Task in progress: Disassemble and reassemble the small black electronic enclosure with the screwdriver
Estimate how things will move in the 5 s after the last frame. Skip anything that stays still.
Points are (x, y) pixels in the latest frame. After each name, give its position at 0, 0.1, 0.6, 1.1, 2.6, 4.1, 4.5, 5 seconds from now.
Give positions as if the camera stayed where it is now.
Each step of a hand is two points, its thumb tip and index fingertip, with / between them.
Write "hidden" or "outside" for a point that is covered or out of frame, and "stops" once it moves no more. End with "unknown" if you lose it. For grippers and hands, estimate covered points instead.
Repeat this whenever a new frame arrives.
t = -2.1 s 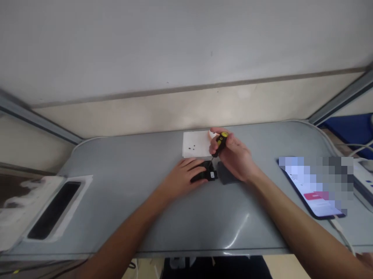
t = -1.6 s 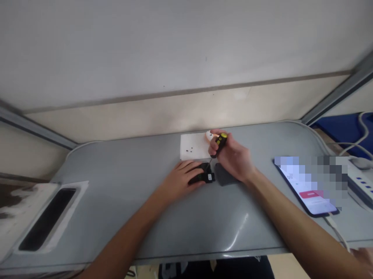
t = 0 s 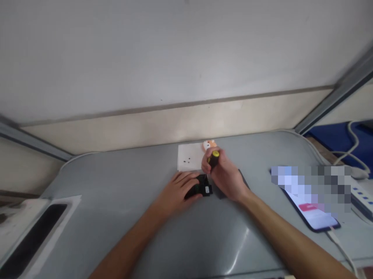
black and yellow screwdriver: (213, 161) (214, 161) (213, 161) (212, 164) (212, 164) (217, 167) (192, 162) (199, 160)
left hand: (202, 194)/(202, 184) (202, 194)/(202, 185) (201, 194)/(201, 187) (202, 194)/(201, 187) (201, 193)/(202, 183) (180, 169)/(187, 171) (182, 177)/(187, 178) (184, 179)/(189, 179)
right hand: (221, 147)/(209, 157) (221, 148)/(210, 157) (220, 149)/(209, 160) (219, 150)/(208, 161) (219, 151)/(206, 160) (225, 157)/(215, 167) (196, 146)/(192, 158) (202, 148)/(198, 160)

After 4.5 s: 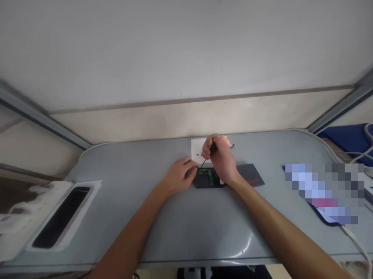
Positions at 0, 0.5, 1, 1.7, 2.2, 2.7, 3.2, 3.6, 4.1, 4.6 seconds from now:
black and yellow screwdriver: (212, 150) (218, 149) (216, 151) (213, 147) (215, 147) (215, 147) (216, 146) (220, 146) stops
right hand: (217, 135)/(211, 147) (221, 137)/(216, 149) (220, 138)/(212, 150) (222, 137)/(211, 139) (223, 133)/(217, 141) (225, 132)/(219, 141) (225, 132)/(218, 141) (227, 130)/(221, 139) (227, 131)/(220, 139) (227, 132)/(219, 144)

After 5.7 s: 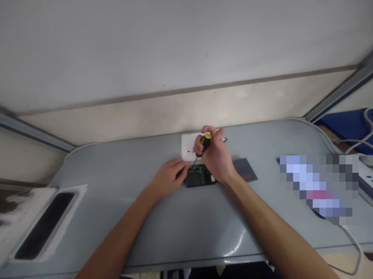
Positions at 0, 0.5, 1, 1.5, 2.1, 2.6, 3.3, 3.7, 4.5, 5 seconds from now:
black and yellow screwdriver: (205, 143) (204, 145) (205, 145) (205, 145) (204, 147) (204, 149) (202, 150) (200, 150) (198, 151) (198, 152)
right hand: (216, 127)/(204, 135) (213, 129)/(204, 139) (212, 129)/(206, 139) (214, 129)/(208, 136) (202, 135)/(206, 139) (202, 134)/(206, 138) (208, 134)/(202, 145) (206, 138)/(199, 148) (204, 140)/(196, 150) (202, 141)/(195, 150)

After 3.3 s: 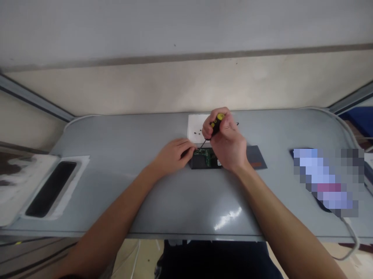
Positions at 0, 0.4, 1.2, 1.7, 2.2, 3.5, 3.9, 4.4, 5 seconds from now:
black and yellow screwdriver: (215, 128) (213, 128) (211, 130) (210, 130) (210, 130) (209, 131) (211, 130) (221, 124) (272, 109)
left hand: (194, 148)/(197, 151) (193, 148)/(197, 151) (193, 149)/(195, 151) (193, 148)/(195, 151) (193, 149)/(196, 152) (192, 149)/(195, 152) (192, 149)/(195, 152) (195, 149)/(197, 150) (211, 139)/(210, 141)
right hand: (227, 109)/(215, 123) (224, 113)/(211, 126) (220, 116)/(208, 128) (218, 117)/(206, 129) (217, 118)/(206, 129) (217, 118)/(205, 130) (218, 117)/(206, 129) (230, 111)/(218, 122) (286, 100)/(259, 110)

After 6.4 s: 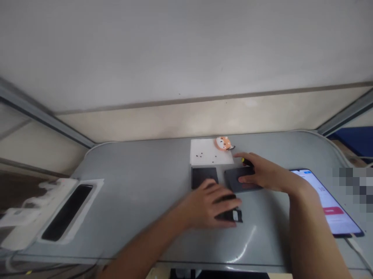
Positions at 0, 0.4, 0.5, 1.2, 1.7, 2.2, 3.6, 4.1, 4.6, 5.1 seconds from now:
black and yellow screwdriver: (247, 162) (245, 159) (245, 160) (240, 158) (240, 157) (246, 151) (238, 160) stops
green circuit board: (231, 214) (226, 206) (225, 207) (220, 200) stops
dark enclosure lid with red logo: (241, 180) (238, 176) stops
left hand: (236, 224)/(238, 200) (235, 226)/(235, 199) (236, 228)/(235, 198) (194, 169)/(201, 169) (193, 167)/(199, 168) (196, 169)/(201, 170) (184, 160)/(177, 171) (190, 164)/(184, 175) stops
right hand: (241, 177)/(232, 157) (237, 170)/(231, 155) (237, 170)/(231, 155) (233, 169)/(227, 154) (232, 169)/(227, 153) (236, 152)/(234, 152) (234, 168)/(234, 166) (234, 169)/(232, 167) (237, 169)/(235, 167) (234, 168)/(231, 167)

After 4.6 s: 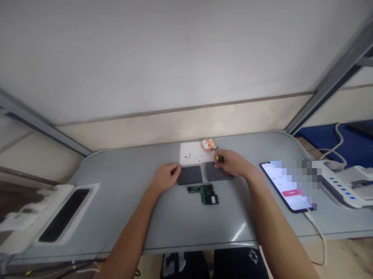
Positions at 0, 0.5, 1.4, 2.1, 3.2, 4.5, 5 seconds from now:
black and yellow screwdriver: (219, 159) (217, 157) (212, 165) (216, 199) (203, 177) (218, 154) (221, 153)
green circuit board: (206, 194) (206, 194) (206, 194) (205, 196) (194, 173) (199, 178) (198, 178)
left hand: (180, 167)/(175, 177) (180, 167)/(177, 176) (180, 167)/(177, 176) (177, 168)/(175, 174) (178, 175)/(181, 174) (198, 185)/(203, 168) (198, 184)/(202, 169)
right hand: (219, 166)/(217, 165) (216, 166)/(214, 164) (205, 168)/(207, 165) (207, 210)/(207, 196) (196, 184)/(197, 176) (213, 147)/(214, 153) (219, 145)/(218, 153)

